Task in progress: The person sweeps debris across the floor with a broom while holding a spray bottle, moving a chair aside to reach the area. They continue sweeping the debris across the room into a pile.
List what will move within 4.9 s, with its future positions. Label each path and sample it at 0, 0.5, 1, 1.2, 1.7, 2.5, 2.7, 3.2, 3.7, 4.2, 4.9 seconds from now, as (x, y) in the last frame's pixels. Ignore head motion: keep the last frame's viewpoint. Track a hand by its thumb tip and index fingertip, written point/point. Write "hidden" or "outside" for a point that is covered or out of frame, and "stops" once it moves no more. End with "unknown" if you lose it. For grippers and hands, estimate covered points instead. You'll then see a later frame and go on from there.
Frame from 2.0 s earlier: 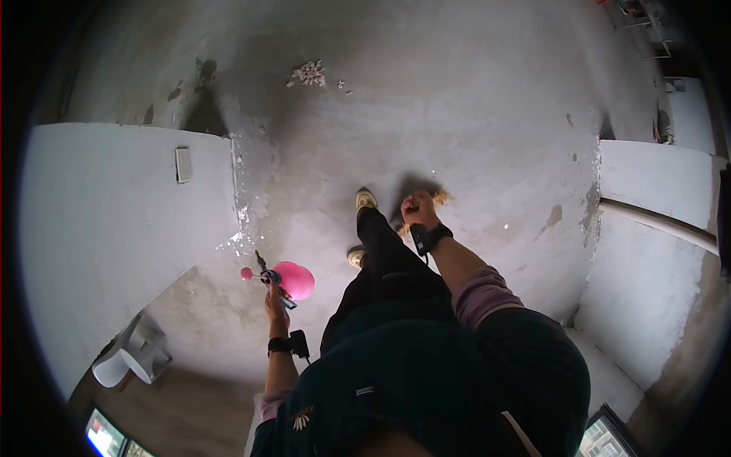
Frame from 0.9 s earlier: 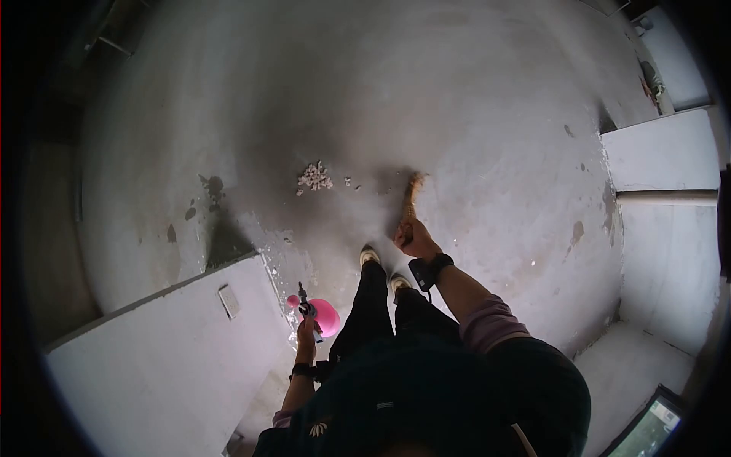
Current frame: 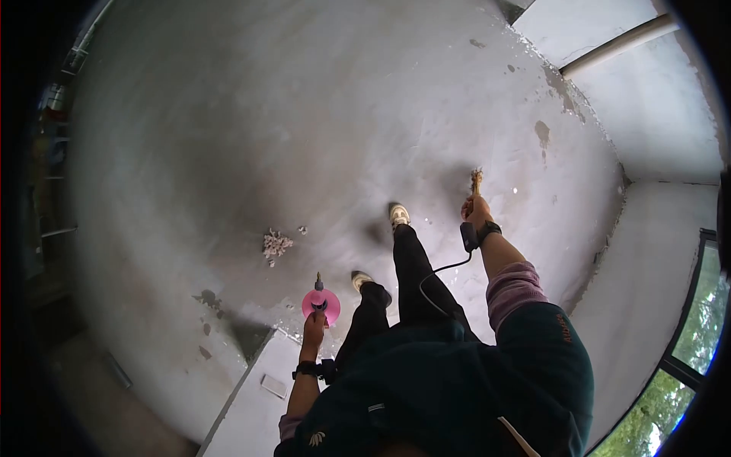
straw hand broom: (476, 186) (377, 125) (488, 121) (475, 117) (435, 47) outside outside outside outside outside outside
pink spray bottle: (321, 305) (350, 251) (358, 212) (352, 203) (341, 160) (320, 80) (325, 64) (351, 12) outside (353, 9) (359, 35)
left hand: (319, 309)/(325, 316) (348, 258)/(352, 265) (349, 213)/(356, 223) (343, 199)/(350, 211) (330, 153)/(338, 167) (319, 76)/(325, 87) (321, 61)/(328, 71) (344, 11)/(351, 15) outside (350, 9)/(359, 13) (352, 35)/(363, 40)
right hand: (467, 198)/(470, 199) (398, 147)/(399, 147) (488, 141)/(490, 143) (466, 139)/(472, 141) (459, 76)/(458, 75) (398, 5)/(395, 9) outside outside outside outside outside

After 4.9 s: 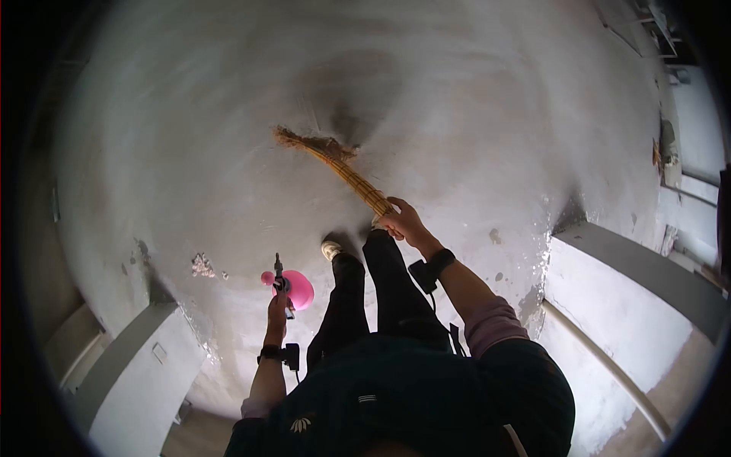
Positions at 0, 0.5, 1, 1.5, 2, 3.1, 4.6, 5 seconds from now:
straw hand broom: (339, 166) (393, 196) (243, 214) (261, 165) (191, 185) (232, 280) (170, 279) (184, 337)
pink spray bottle: (292, 289) (279, 301) (270, 327) (265, 327) (256, 313) (280, 332) (280, 346) (271, 347)
left hand: (283, 291)/(289, 301) (277, 307)/(284, 313) (270, 331)/(279, 335) (263, 332)/(274, 336) (253, 321)/(265, 322) (279, 341)/(289, 337) (284, 357)/(287, 351) (276, 361)/(279, 353)
right hand: (384, 221)/(387, 201) (391, 228)/(394, 232) (288, 235)/(293, 237) (265, 191)/(271, 192) (216, 185)/(223, 186) (226, 258)/(233, 256) (176, 275)/(178, 274) (184, 328)/(188, 326)

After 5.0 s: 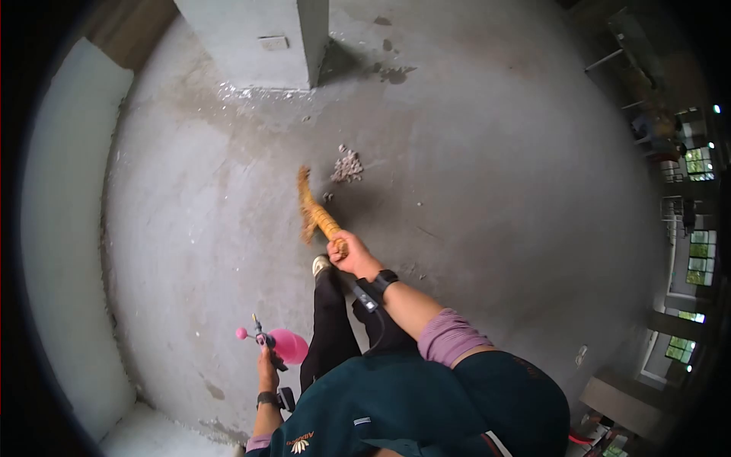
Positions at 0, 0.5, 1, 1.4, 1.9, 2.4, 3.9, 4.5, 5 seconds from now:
straw hand broom: (316, 214) (382, 248) (386, 213) (370, 198) (512, 229) (404, 170) (584, 288) (559, 256) (498, 202)
pink spray bottle: (283, 346) (270, 351) (259, 325) (286, 339) (304, 335) (312, 327) (361, 342) (354, 341) (324, 319)
pile of pale debris scraps: (347, 166) (369, 177) (418, 189) (447, 203) (504, 211) (526, 220) stops
left hand: (265, 347)/(275, 353) (260, 352)/(269, 360) (254, 327)/(260, 337) (277, 344)/(283, 354) (296, 338)/(300, 349) (302, 333)/(305, 345) (348, 342)/(345, 354) (332, 333)/(337, 345) (311, 317)/(319, 332)
right hand: (334, 235)/(334, 239) (430, 272)/(424, 276) (397, 265)/(396, 270) (412, 219)/(407, 223) (512, 261)/(508, 266) (437, 189)/(430, 193) (570, 311)/(567, 314) (557, 305)/(551, 308) (527, 264)/(513, 273)

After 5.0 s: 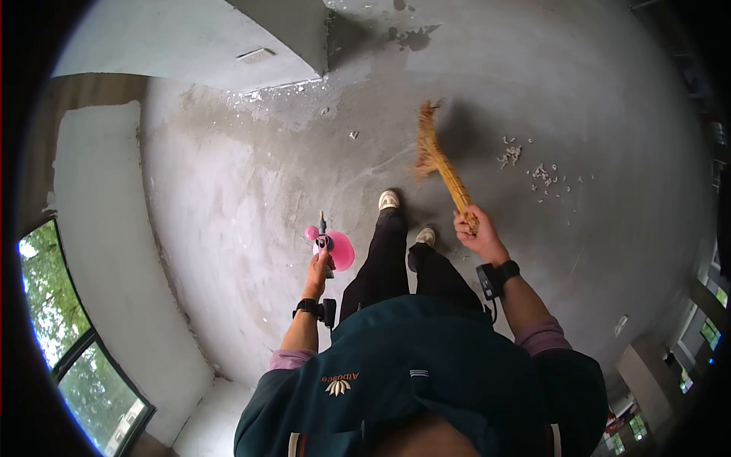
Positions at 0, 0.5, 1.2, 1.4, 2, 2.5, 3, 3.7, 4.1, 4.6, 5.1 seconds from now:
straw hand broom: (439, 161) (354, 147) (308, 122) (356, 111) (399, 114) (299, 154) (415, 96) (460, 113) (536, 133) (397, 80) (444, 30)
pink spray bottle: (333, 250) (319, 241) (320, 231) (318, 233) (326, 223) (328, 232) (328, 242) (345, 208) (351, 202) (337, 209) (373, 148)
left hand: (324, 249)/(332, 259) (310, 245)/(316, 256) (310, 237)/(317, 248) (310, 238)/(316, 249) (318, 227)/(324, 239) (317, 239)/(324, 249) (322, 242)/(327, 254) (337, 202)/(339, 215) (341, 198)/(345, 212) (334, 201)/(338, 217) (372, 158)/(367, 166)
right hand: (467, 206)/(458, 213) (389, 153)/(386, 158) (333, 126)/(331, 132) (401, 124)/(397, 129) (431, 157)/(422, 165) (317, 157)/(318, 164) (462, 119)/(449, 122) (497, 149)/(489, 152) (547, 154)/(543, 157) (438, 108)/(436, 118) (493, 46)/(485, 49)

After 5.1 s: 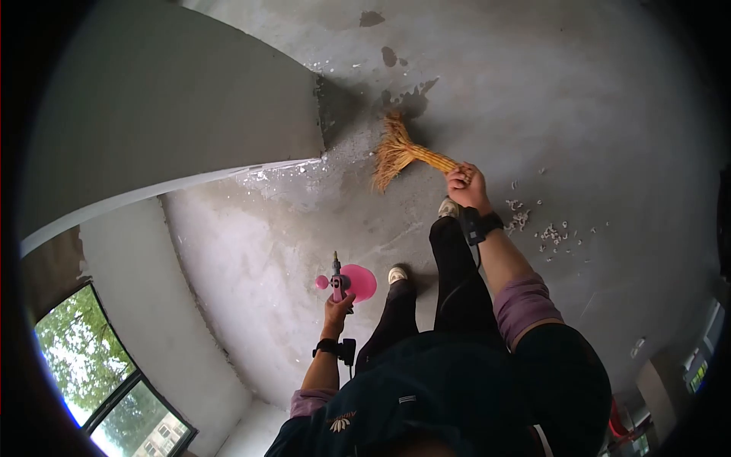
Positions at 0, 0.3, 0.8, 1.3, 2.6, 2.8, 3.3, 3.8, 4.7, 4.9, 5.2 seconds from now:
straw hand broom: (411, 151) (523, 132) (481, 96) (549, 118) (580, 72) (547, 34) (614, 106) (645, 119) (642, 190) (619, 206) (531, 196)
pink spray bottle: (353, 282) (375, 249) (372, 212) (354, 196) (387, 79) (407, 65) (497, 48) (588, 53) (554, 39) (564, 37) (575, 45)
left hand: (351, 293)/(349, 297) (373, 264)/(368, 266) (370, 222)/(365, 222) (353, 201)/(349, 203) (389, 84)/(378, 86) (412, 72)/(399, 73) (501, 51)/(488, 56) (589, 43)/(581, 50) (562, 45)/(552, 43) (570, 45)/(560, 42) (577, 54)/(567, 52)
right hand: (463, 161)/(455, 166) (557, 164)/(548, 167) (515, 123)/(510, 129) (573, 144)/(569, 149) (568, 96)/(563, 99) (558, 70)/(553, 73) (629, 142)/(627, 143) (640, 140)/(638, 140) (626, 208)/(622, 201) (603, 215)/(596, 198) (524, 216)/(524, 202)

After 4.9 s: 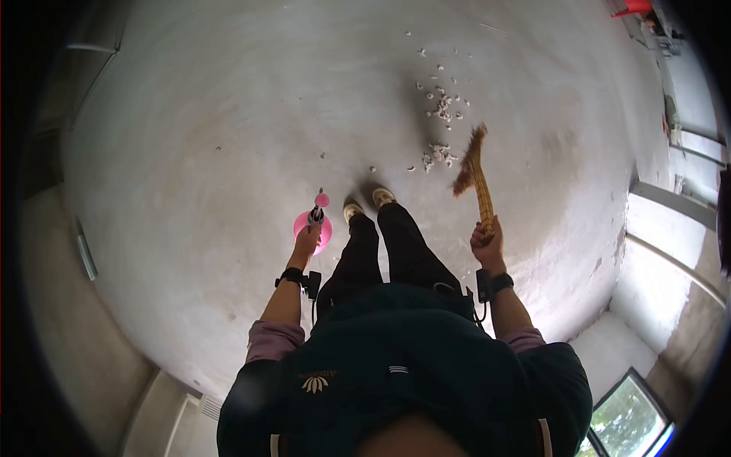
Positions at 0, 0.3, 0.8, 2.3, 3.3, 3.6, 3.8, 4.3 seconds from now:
straw hand broom: (476, 174) (472, 247) (463, 205) (401, 211) (480, 136) (497, 168) (511, 176) (534, 148)
pink spray bottle: (313, 230) (317, 219) (315, 244) (355, 317) (443, 280) (454, 285) (470, 295) (513, 280)
left hand: (320, 224)/(320, 231) (331, 221)/(329, 223) (328, 238)/(328, 244) (350, 313)/(356, 315) (438, 282)/(442, 283) (454, 285)/(456, 285) (471, 290)/(473, 291) (507, 280)/(510, 278)
right hand: (495, 216)/(482, 223) (488, 257)/(480, 259) (487, 206)/(481, 209) (448, 227)/(445, 233) (520, 153)/(519, 159) (539, 173)/(535, 180) (543, 180)/(542, 186) (555, 146)/(556, 151)

